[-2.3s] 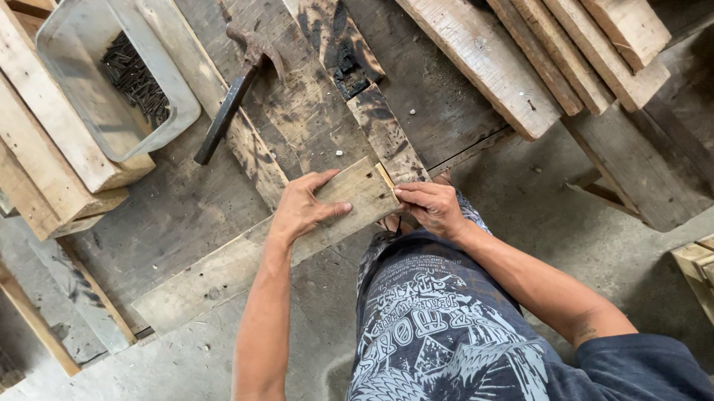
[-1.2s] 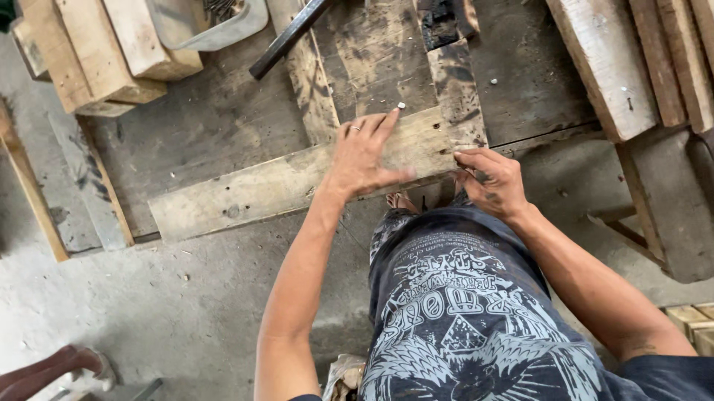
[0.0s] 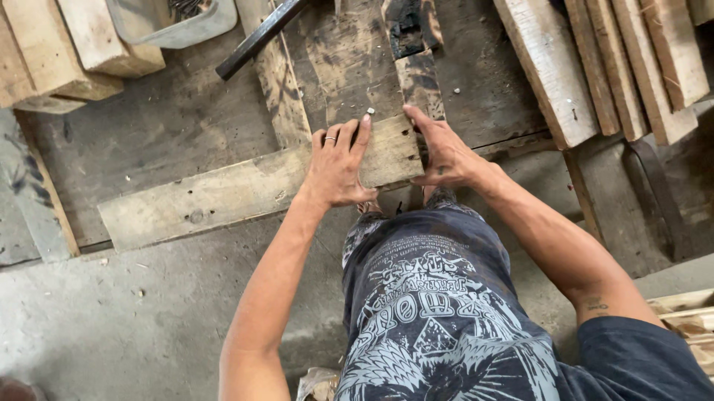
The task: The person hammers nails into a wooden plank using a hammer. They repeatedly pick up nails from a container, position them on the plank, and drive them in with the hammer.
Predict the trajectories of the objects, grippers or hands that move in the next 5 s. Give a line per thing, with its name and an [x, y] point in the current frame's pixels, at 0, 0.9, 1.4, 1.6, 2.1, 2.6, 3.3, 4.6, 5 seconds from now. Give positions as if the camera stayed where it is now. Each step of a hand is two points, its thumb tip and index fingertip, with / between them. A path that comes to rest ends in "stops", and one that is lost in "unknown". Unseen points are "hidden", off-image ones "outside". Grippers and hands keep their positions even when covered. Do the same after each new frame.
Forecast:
claw hammer: [273, 25] [273, 25] [273, 25] [273, 25] [273, 25] [273, 25] [273, 25] [335, 13] [399, 83]
left hand: [371, 195]/[364, 117] [370, 198]/[360, 120] [368, 196]/[357, 124] [367, 196]/[356, 122] [373, 195]/[361, 116] [401, 183]/[380, 111] [387, 178]/[374, 126] outside outside
right hand: [416, 182]/[409, 105] [407, 188]/[404, 104] [415, 189]/[417, 113] [413, 182]/[408, 124] [419, 188]/[418, 105] [398, 95]/[402, 54] [301, 55]/[294, 18] [360, 36]/[350, 8] [421, 162]/[414, 94]

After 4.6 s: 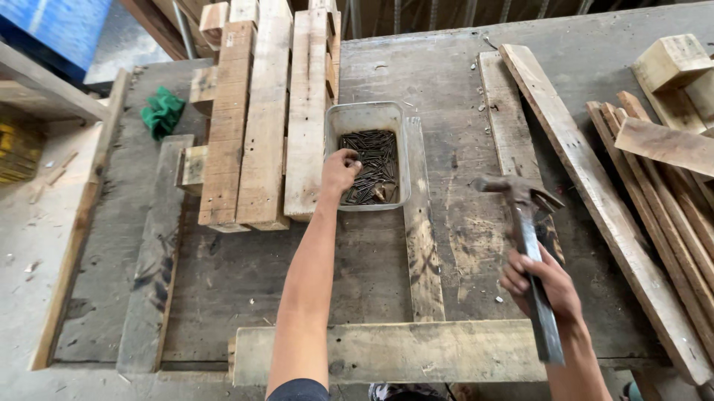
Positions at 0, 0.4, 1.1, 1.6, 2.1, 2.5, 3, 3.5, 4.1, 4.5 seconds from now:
claw hammer: [530, 251] [613, 331] outside outside outside outside outside outside outside outside
handful of nails: [350, 163] [348, 173] [456, 324] [478, 375] outside outside [507, 334] [497, 339] [500, 327] [510, 339]
left hand: [363, 158]/[359, 150] [339, 151]/[349, 152] [449, 304]/[467, 307] [474, 353]/[482, 364] outside outside [529, 336]/[526, 326] [506, 346]/[499, 340] [517, 338]/[516, 329] [528, 343]/[528, 336]
right hand: [524, 260]/[508, 234] [596, 388]/[574, 319] outside outside outside outside outside outside outside outside

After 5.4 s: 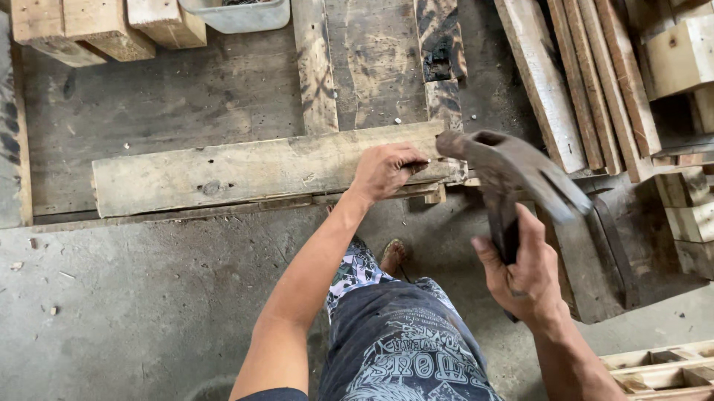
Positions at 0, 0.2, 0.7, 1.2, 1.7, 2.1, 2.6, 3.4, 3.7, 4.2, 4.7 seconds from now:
claw hammer: [504, 206] [475, 201] [513, 216] [478, 203] [566, 209] [656, 275] [648, 263] [483, 195] [653, 246] [524, 172] [468, 177]
handful of nails: [408, 165] [407, 163] [373, 128] [388, 128] [390, 131] [391, 131] [390, 127] [390, 126] [388, 126] [386, 124] [372, 128]
left hand: [406, 167]/[425, 165] [424, 165]/[420, 164] [383, 124]/[388, 111] [392, 128]/[395, 116] [396, 131]/[397, 119] [395, 127]/[397, 119] [393, 126]/[395, 116] [396, 125]/[398, 116] [393, 125]/[397, 119] [390, 122]/[393, 113] [363, 108]/[367, 110]
right hand: [478, 240]/[513, 204] [468, 227]/[490, 193] [489, 245]/[518, 214] [467, 230]/[486, 208] [526, 237]/[537, 230] [671, 272]/[707, 265] [659, 238]/[692, 238] [480, 217]/[496, 213] [678, 243]/[705, 242] [501, 204]/[520, 208] [471, 209]/[483, 197]

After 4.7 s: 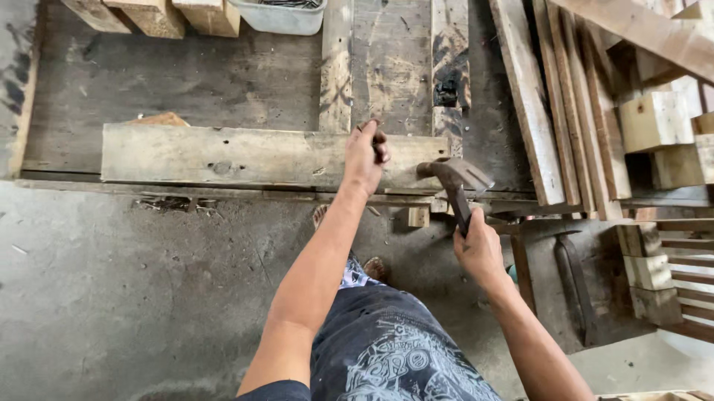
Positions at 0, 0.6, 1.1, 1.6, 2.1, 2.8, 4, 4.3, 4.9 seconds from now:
handful of nails: [377, 143] [348, 129] [328, 135] [340, 153] [346, 151] [359, 155] [382, 150] [375, 154] [373, 155]
left hand: [372, 122]/[376, 125] [361, 141]/[350, 124] [339, 148]/[333, 135] [349, 146]/[342, 139] [356, 147]/[347, 140] [376, 159]/[366, 149] [380, 138]/[392, 131] [373, 137]/[390, 124] [370, 133]/[380, 136]
right hand: [458, 230]/[471, 221] [441, 225]/[454, 218] [439, 224]/[449, 216] [436, 225]/[445, 211] [437, 224]/[444, 215] [437, 224]/[446, 213] [434, 226]/[442, 219] stops

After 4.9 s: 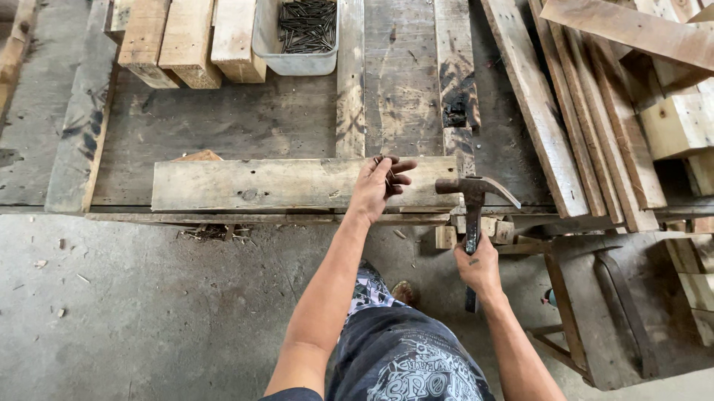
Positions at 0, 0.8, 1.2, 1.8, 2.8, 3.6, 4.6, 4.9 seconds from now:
claw hammer: [473, 223] [516, 202] [479, 186] [493, 183] [517, 165] [539, 184] [628, 223] [521, 176]
handful of nails: [389, 178] [417, 174] [419, 175] [421, 176] [418, 176] hidden hidden hidden
left hand: [386, 158]/[396, 161] [425, 170]/[427, 168] [433, 173]/[428, 175] [436, 172]/[427, 169] [428, 173]/[429, 168] [397, 158]/[385, 168] [398, 165]/[390, 172] [399, 165]/[391, 171]
right hand: [458, 244]/[466, 241] [493, 231]/[507, 233] [478, 204]/[500, 203] [487, 210]/[507, 210] [510, 201]/[527, 202] [516, 213]/[536, 216] [629, 183]/[614, 189] [512, 216]/[526, 215]

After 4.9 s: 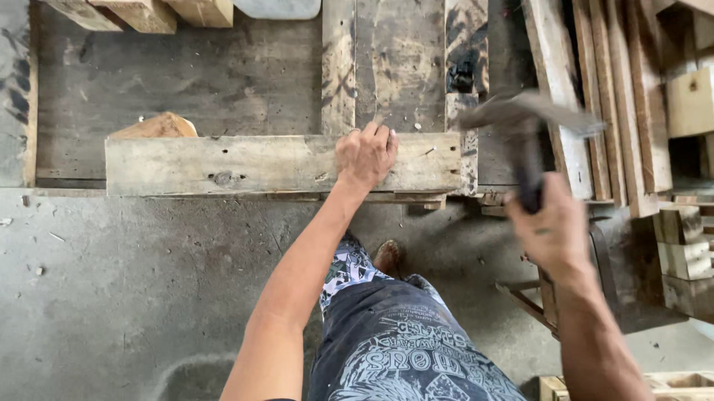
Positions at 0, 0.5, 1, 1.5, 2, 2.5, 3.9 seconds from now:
pale wooden plank: [284, 164] [285, 165] [283, 161] [283, 162] [284, 162] [283, 162] [295, 154]
claw hammer: [527, 156] [493, 175] [472, 184] [528, 174] [666, 218] [648, 194] [480, 164]
left hand: [392, 133]/[383, 138] [393, 136]/[383, 142] [392, 131]/[384, 138] [394, 135]/[385, 138] [394, 135]/[384, 140] [393, 137]/[385, 138] [404, 120]/[403, 114]
right hand: [512, 199]/[526, 199] [492, 204]/[506, 201] [471, 202]/[487, 201] [513, 191]/[528, 184] [598, 192]/[608, 188] [639, 191]/[653, 194] [482, 194]/[499, 185]

